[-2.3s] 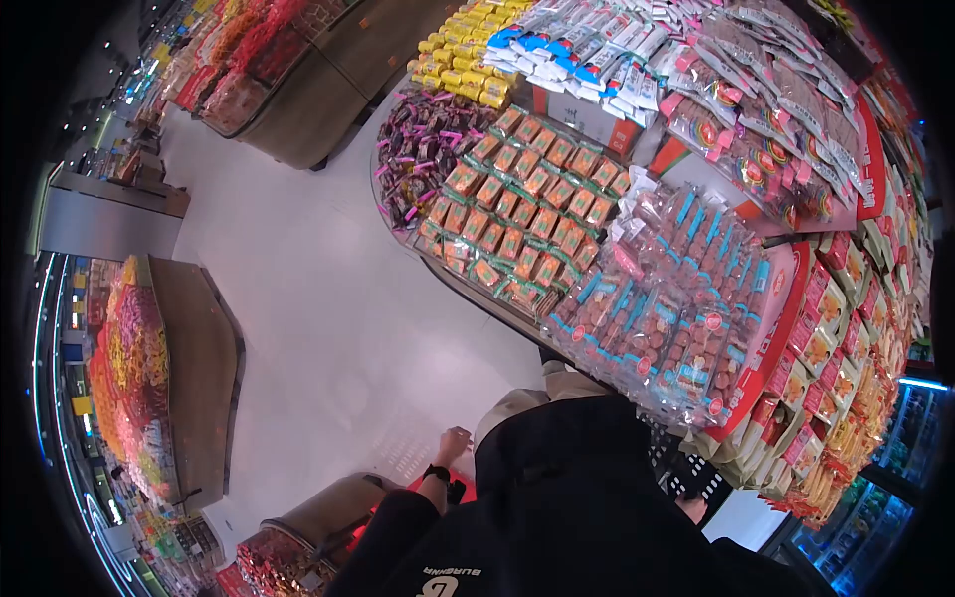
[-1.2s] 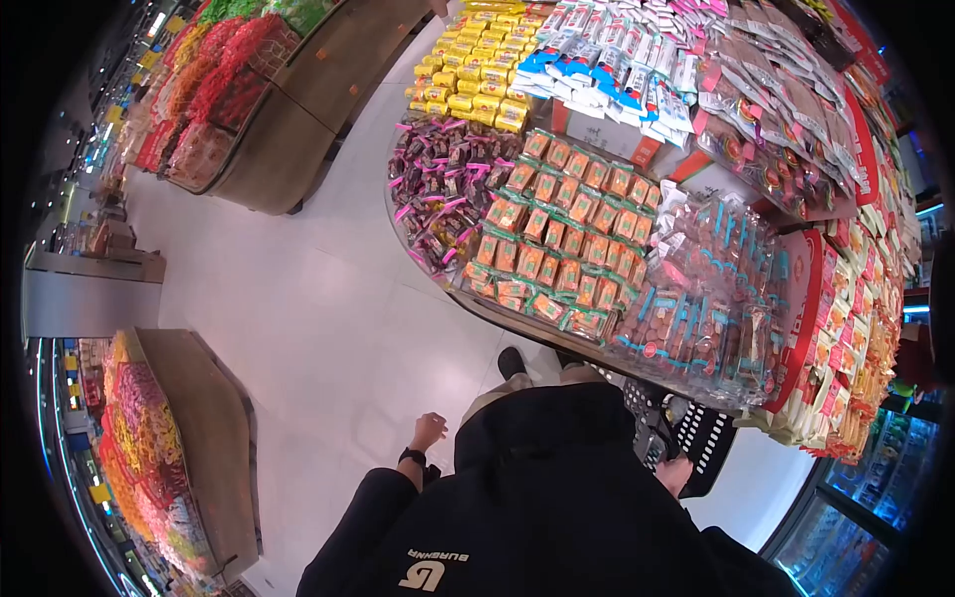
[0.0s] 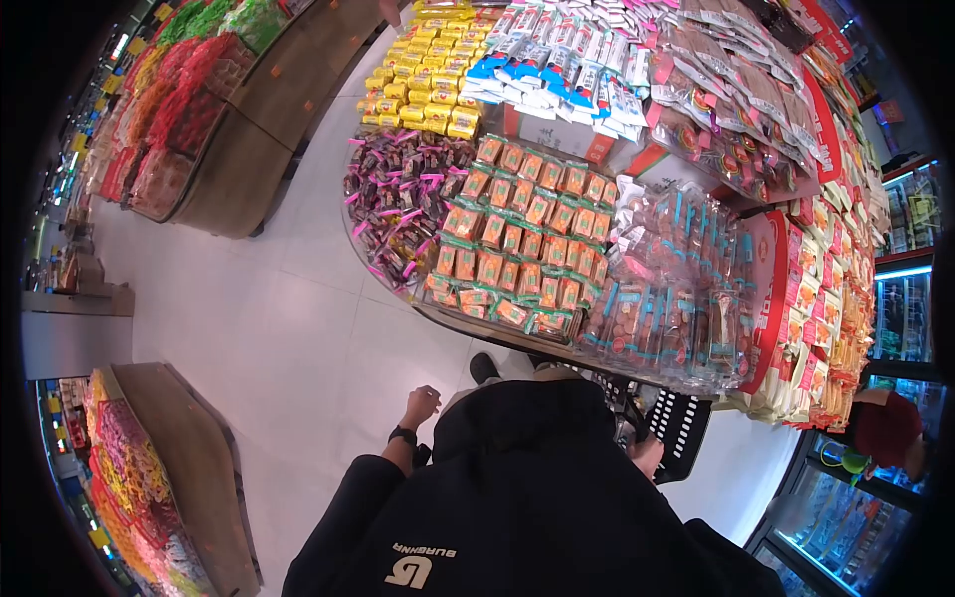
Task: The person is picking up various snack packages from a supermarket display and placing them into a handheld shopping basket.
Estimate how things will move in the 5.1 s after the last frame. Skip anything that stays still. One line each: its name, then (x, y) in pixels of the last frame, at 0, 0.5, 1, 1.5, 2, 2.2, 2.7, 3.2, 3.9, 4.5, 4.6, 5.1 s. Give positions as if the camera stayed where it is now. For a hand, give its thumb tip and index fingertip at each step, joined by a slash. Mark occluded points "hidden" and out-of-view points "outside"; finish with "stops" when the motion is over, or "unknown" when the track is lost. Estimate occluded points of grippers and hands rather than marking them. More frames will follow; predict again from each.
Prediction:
black wheeled shopping basket: (657, 421) (654, 422) (649, 418) (640, 415) (649, 427) (654, 433) (659, 438) (662, 442) (671, 441) stops
cream and pink Franzzi cookie pack: hidden hidden hidden hidden hidden hidden hidden hidden hidden (654, 458) (655, 467) (683, 470)
left hand: (437, 392)/(438, 397) (446, 390)/(446, 395) (440, 385)/(442, 390) (418, 417)/(420, 423) (471, 395)/(469, 396) (551, 411)/(543, 410) (641, 446)/(630, 428) (638, 443)/(629, 446) (644, 448)/(633, 434) (782, 590)/(783, 592) outside (739, 560)/(755, 558)
right hand: (637, 433)/(644, 433) (631, 431)/(641, 428) (633, 429)/(639, 433) (634, 428)/(639, 429) (635, 427)/(640, 428) (636, 425)/(642, 422) (632, 451)/(633, 449) (620, 441)/(618, 439) (604, 421)/(608, 422) (647, 467)/(657, 467) (647, 477)/(660, 477) (670, 478)/(684, 472)

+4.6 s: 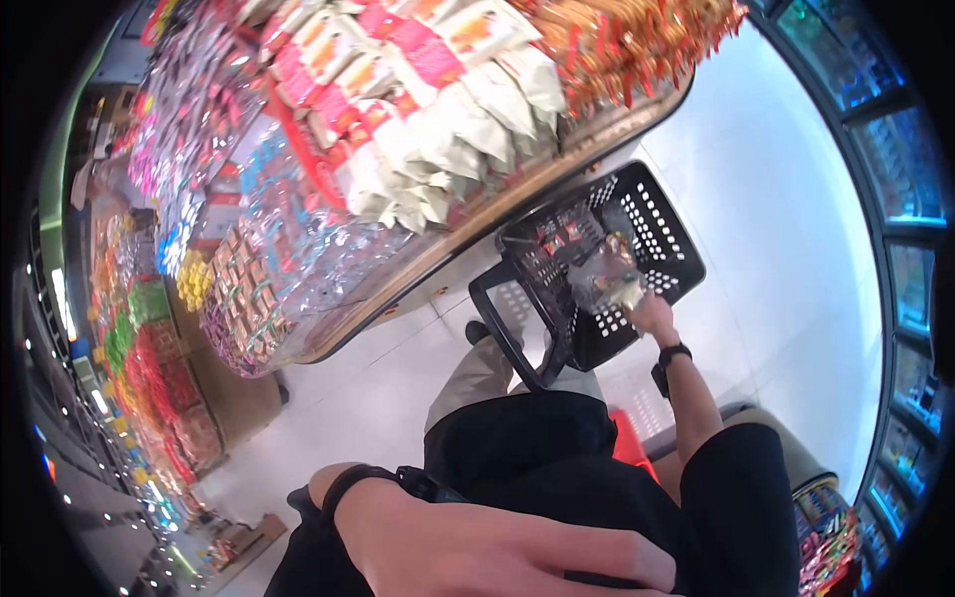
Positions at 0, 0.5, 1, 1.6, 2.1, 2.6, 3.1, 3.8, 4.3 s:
black wheeled shopping basket: (604, 261) (604, 261) (604, 261) (604, 261) (604, 261) (602, 254) (641, 233) (665, 201) (667, 181)
cream and pink Franzzi cookie pack: (627, 293) (597, 286) (285, 361) (248, 352) (266, 327) (252, 336) (297, 287) (339, 175) (342, 80)
left hand: outside (291, 475)/(275, 472) (254, 380)/(212, 330) (236, 368)/(230, 340) (212, 373)/(219, 352) (228, 350)/(238, 328) (257, 310)/(289, 290) (298, 191)/(329, 181) (309, 100)/(316, 80)
right hand: (624, 312)/(648, 296) (586, 310)/(608, 285) (273, 346)/(271, 328) (247, 346)/(257, 313) (360, 300)/(382, 299) (500, 306)/(510, 272) (550, 278)/(559, 244) (623, 220)/(635, 203) (635, 218)/(648, 208)

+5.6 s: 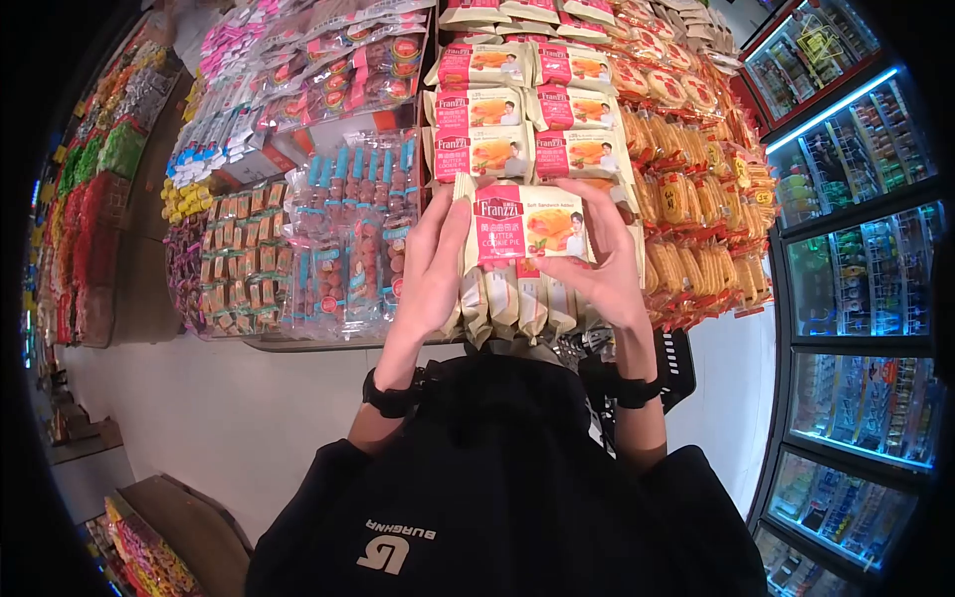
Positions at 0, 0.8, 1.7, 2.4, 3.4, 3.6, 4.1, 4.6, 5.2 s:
cream and pink Franzzi cookie pack: (525, 224) (525, 221) (533, 225) (533, 221) (505, 259) stops
left hand: (463, 203)/(484, 184) (461, 202)/(481, 178) (504, 236)/(491, 208) (465, 214)/(471, 194) (525, 243)/(523, 228) (538, 259)/(532, 233) (539, 256)/(533, 215) stops
right hand: (535, 266)/(558, 183) (535, 260)/(558, 181) (580, 199)/(578, 260) (555, 223)/(554, 213) (528, 286)/(533, 235) (584, 275)/(587, 229) (595, 264)/(578, 239) (589, 247)/(581, 219) (571, 237)/(572, 201)

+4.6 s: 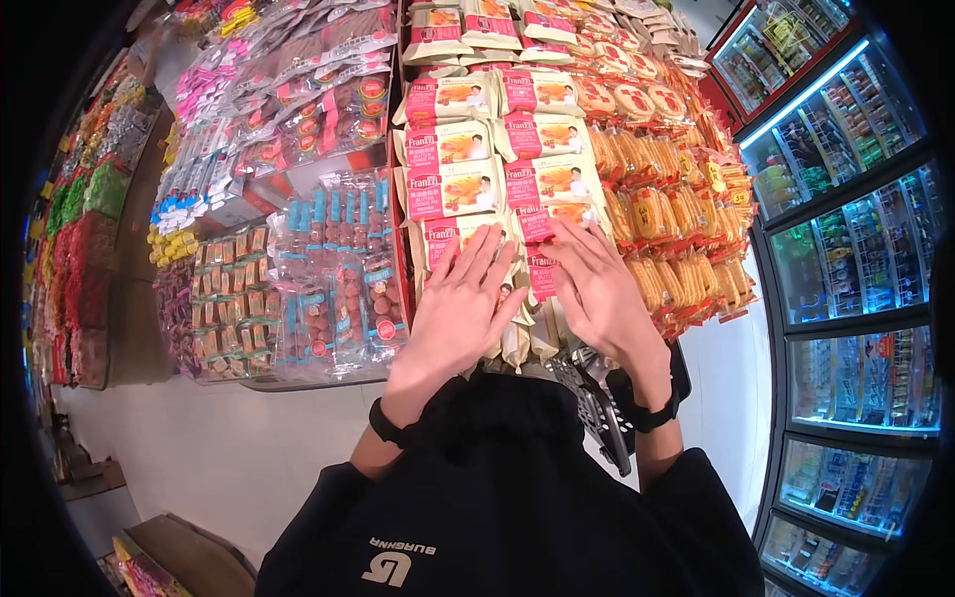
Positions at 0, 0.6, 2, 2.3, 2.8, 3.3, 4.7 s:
black wheeled shopping basket: (612, 381) (612, 381) (612, 381) (612, 381) (612, 381) (612, 381) (652, 383)
left hand: (518, 291)/(509, 244) (516, 290)/(506, 242) (513, 291)/(506, 243) (511, 292)/(506, 244) (516, 293)/(509, 240) (471, 285)/(466, 231) (641, 428)/(644, 419)
right hand: (564, 276)/(554, 248) (546, 267)/(545, 231) (482, 201)/(472, 160) (567, 200)/(558, 178) (573, 197)/(577, 170) (636, 382)/(640, 385) (614, 410)/(607, 407)

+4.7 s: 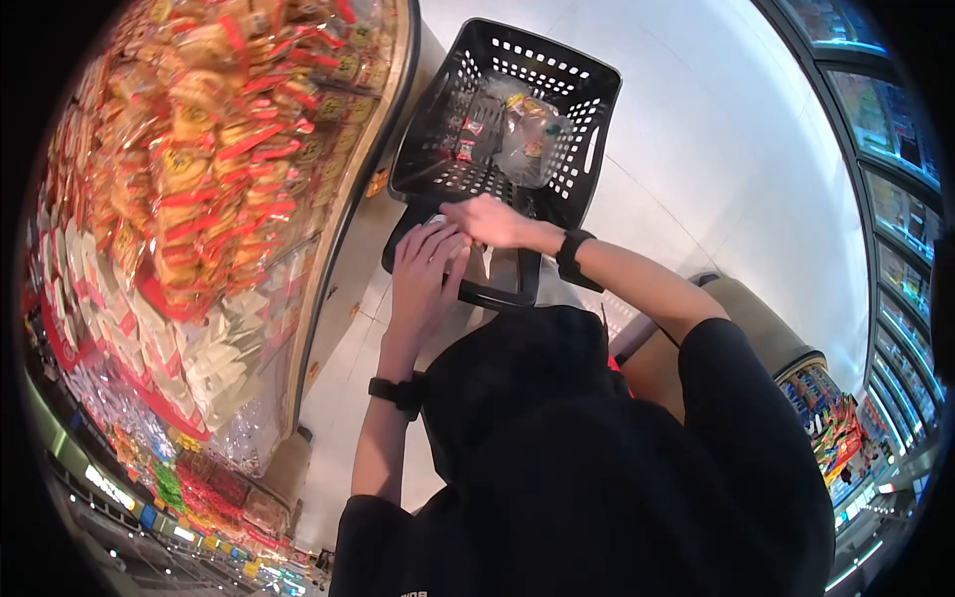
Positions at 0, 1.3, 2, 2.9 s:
black wheeled shopping basket: (507, 131) (497, 171) (506, 120) (412, 339)
small clear pack of golden biscuits: hidden hidden (512, 164) (266, 326)

